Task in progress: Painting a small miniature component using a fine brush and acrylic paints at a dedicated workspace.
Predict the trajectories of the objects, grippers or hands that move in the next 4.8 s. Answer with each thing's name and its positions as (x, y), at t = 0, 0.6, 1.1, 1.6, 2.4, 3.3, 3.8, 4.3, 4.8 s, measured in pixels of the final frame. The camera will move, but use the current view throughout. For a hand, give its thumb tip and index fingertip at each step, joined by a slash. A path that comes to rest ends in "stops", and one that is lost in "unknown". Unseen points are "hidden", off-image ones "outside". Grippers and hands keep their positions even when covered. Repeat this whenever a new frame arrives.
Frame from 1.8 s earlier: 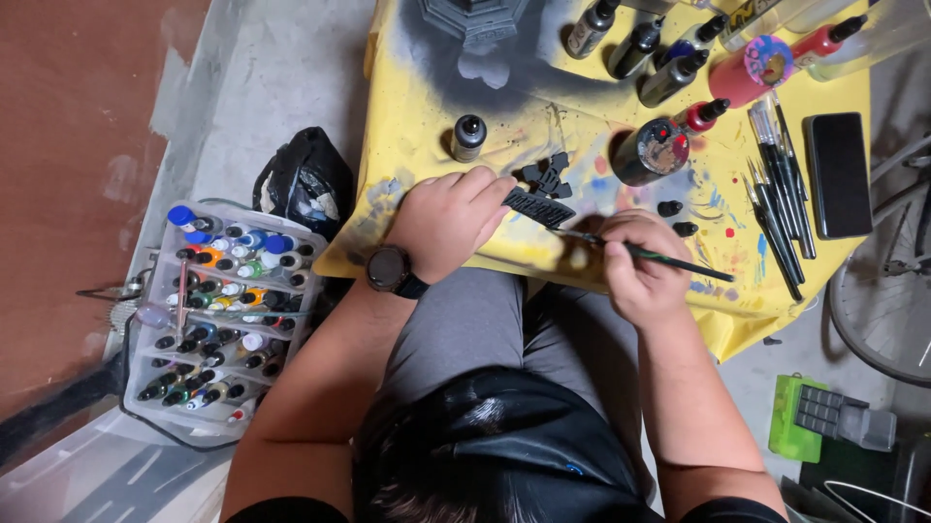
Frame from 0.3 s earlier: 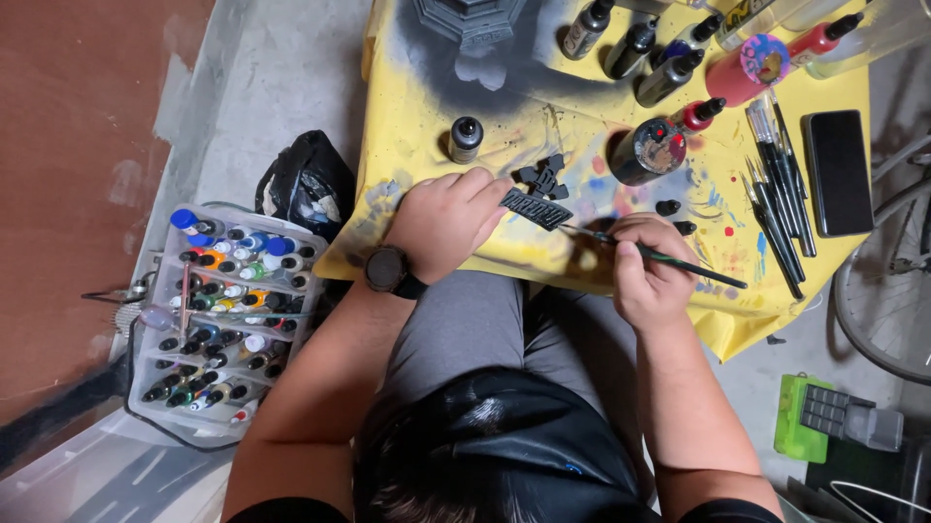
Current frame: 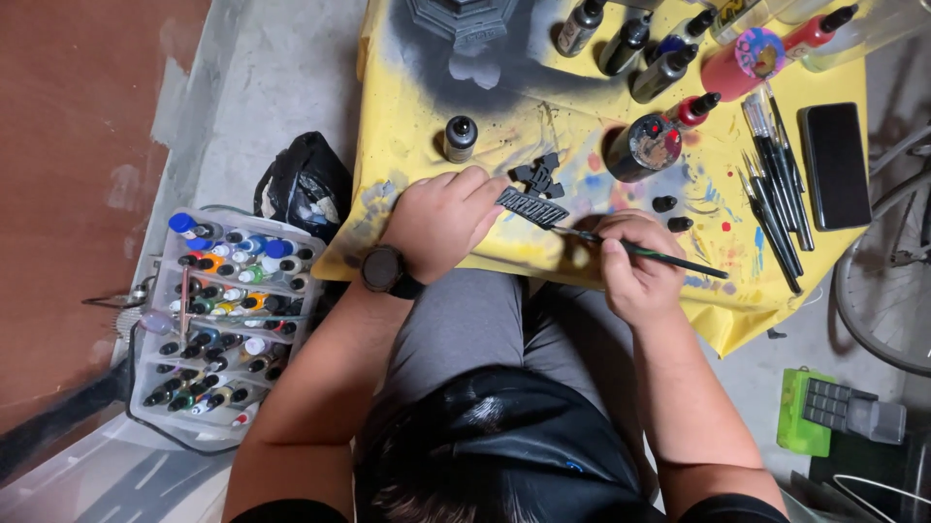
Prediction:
dark green fine paintbrush: (640, 251) (645, 241) (638, 242) (642, 242) (628, 254) (628, 251) (652, 240) (626, 238) (642, 238)
right hand: (607, 231)/(605, 236) (613, 221)/(613, 228) (607, 225)/(602, 232) (614, 226)/(606, 236) (592, 230)/(590, 241) (597, 230)/(592, 238) (626, 216)/(620, 225) (598, 216)/(593, 225) (616, 215)/(611, 224)

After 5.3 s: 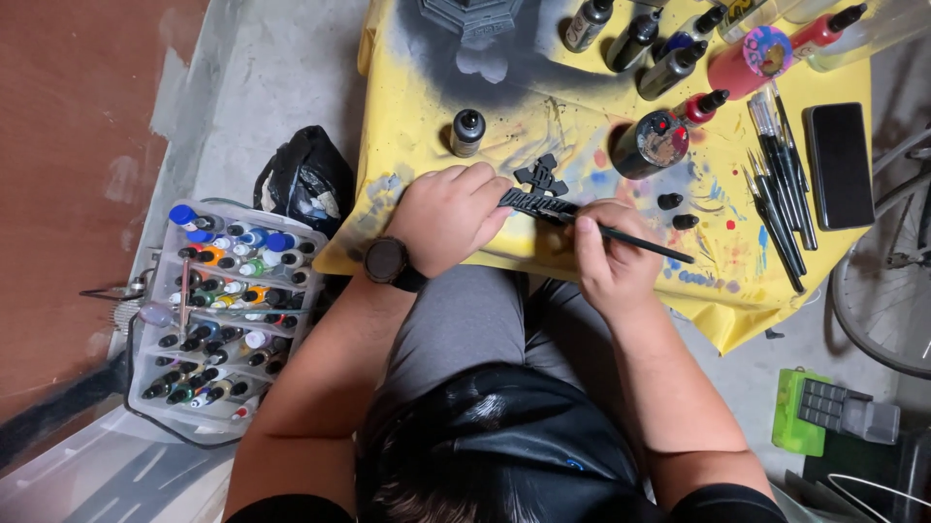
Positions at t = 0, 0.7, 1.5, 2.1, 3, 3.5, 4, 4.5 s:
dark green fine paintbrush: (614, 234) (675, 240) (655, 244) (637, 230) (591, 246) (589, 234) (594, 236) (607, 226)
right hand: (582, 212)/(577, 220) (659, 225)/(650, 227) (627, 225)/(623, 234) (615, 215)/(610, 220) (557, 224)/(557, 230) (556, 216)/(557, 222) (557, 215)/(557, 220) (576, 207)/(573, 213)

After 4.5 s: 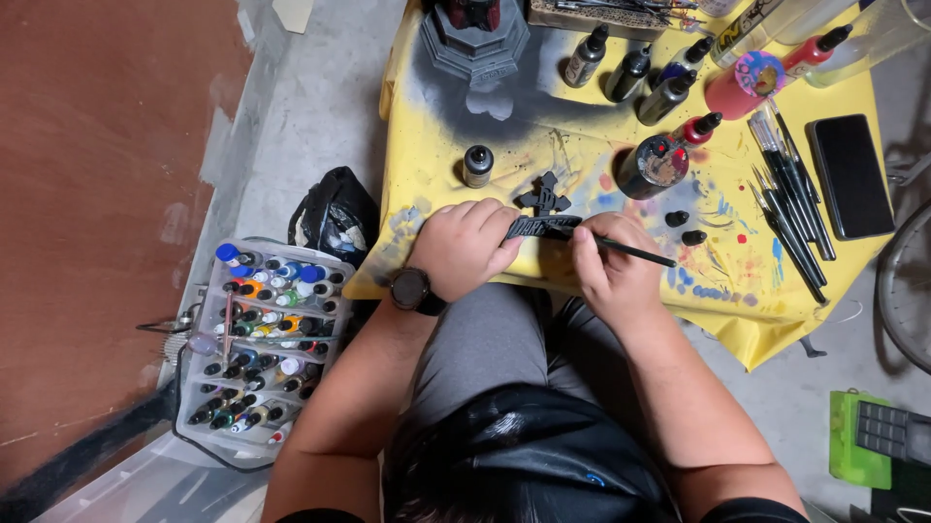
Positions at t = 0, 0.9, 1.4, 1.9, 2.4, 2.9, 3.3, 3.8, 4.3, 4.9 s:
dark green fine paintbrush: (611, 244) (603, 243) (606, 241) (607, 239) (616, 237) (604, 237) (601, 240) (582, 242) (664, 251) (659, 272)
right hand: (580, 228)/(579, 234) (571, 228)/(568, 234) (572, 226)/(570, 231) (579, 224)/(576, 229) (580, 223)/(576, 230) (571, 224)/(568, 233) (568, 226)/(565, 231) (548, 229)/(550, 235) (634, 232)/(625, 241) (627, 247)/(622, 255)

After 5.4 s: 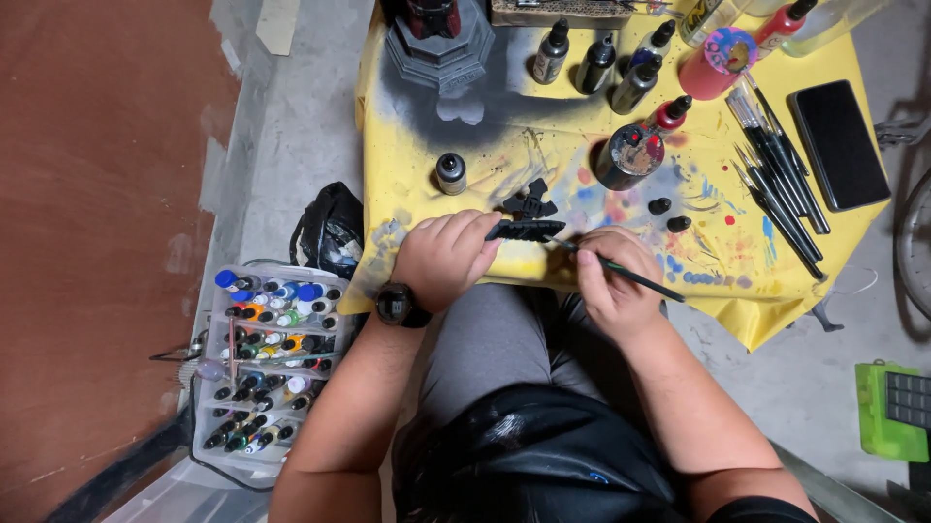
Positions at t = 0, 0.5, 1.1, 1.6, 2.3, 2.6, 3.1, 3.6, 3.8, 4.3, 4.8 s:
dark green fine paintbrush: (618, 270) (598, 267) (597, 267) (599, 271) (596, 268) (616, 273) (581, 271) (637, 223) (609, 216) (584, 220) (611, 219)
right hand: (583, 247)/(581, 252) (563, 246)/(564, 248) (563, 252)/(564, 252) (566, 251)/(567, 256) (564, 249)/(564, 251) (588, 251)/(587, 253) (549, 251)/(547, 254) (609, 211)/(599, 222) (579, 205)/(570, 221) (556, 209)/(556, 216) (579, 204)/(580, 209)

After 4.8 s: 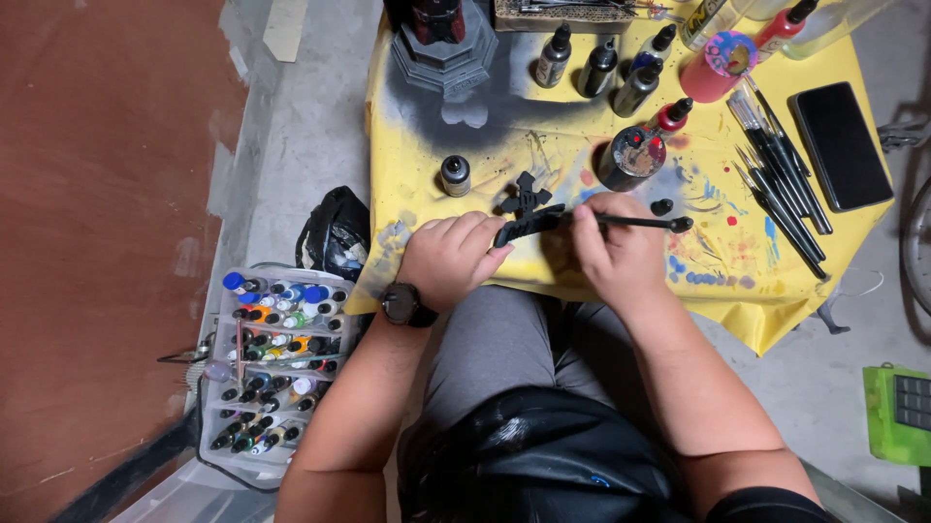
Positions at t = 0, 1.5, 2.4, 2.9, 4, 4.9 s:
dark green fine paintbrush: (614, 221) (567, 275) (608, 252) (635, 239) (663, 233) (697, 261)
left hand: (507, 246)/(502, 220) (483, 229)/(504, 209) (509, 219)/(507, 202) (507, 220)/(508, 202) (509, 222)/(507, 205) (505, 219)/(498, 211)
right hand: (582, 206)/(583, 211) (529, 265)/(530, 263) (579, 238)/(571, 245) (615, 222)/(605, 231) (637, 216)/(622, 225) (671, 245)/(665, 236)

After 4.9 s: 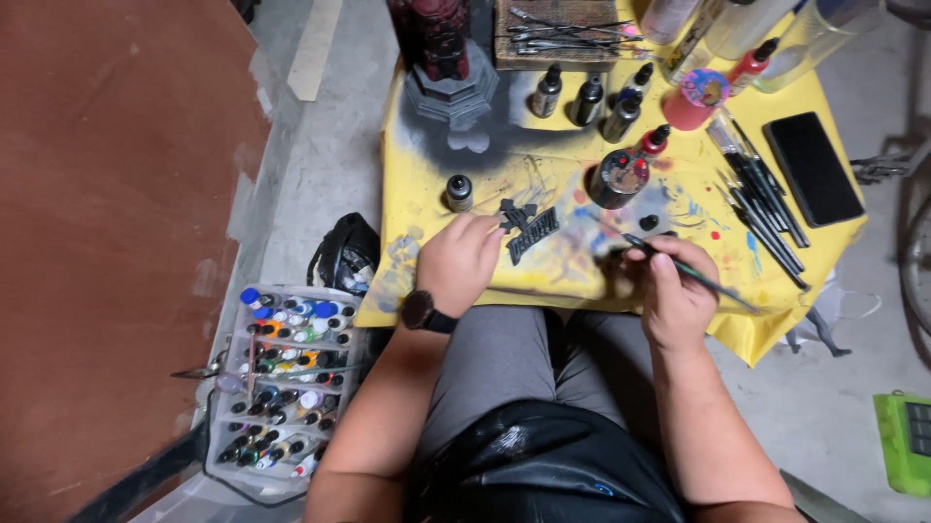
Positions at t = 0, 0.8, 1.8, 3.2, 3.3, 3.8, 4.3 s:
dark green fine paintbrush: (681, 267) (695, 246) (697, 326) (668, 322) (676, 321) (688, 318) (682, 306)
grey paint dropper bottle: (458, 193) (459, 202) (594, 350) (598, 343) (602, 341) (625, 322) (634, 312)
small black bottle cap: (669, 235) (668, 237) (642, 340) (640, 333) (645, 331) (658, 312) (657, 303)
left hand: (504, 231)/(498, 224) (481, 210)/(458, 194) (601, 353)/(607, 362) (611, 358)/(617, 326) (613, 358)/(622, 330) (639, 341)/(637, 297) (647, 327)/(634, 280)
right hand: (656, 253)/(650, 246) (663, 238)/(681, 228) (638, 344)/(656, 342) (636, 338)/(645, 331) (650, 349)/(634, 308) (649, 318)/(661, 313) (652, 296)/(648, 293)

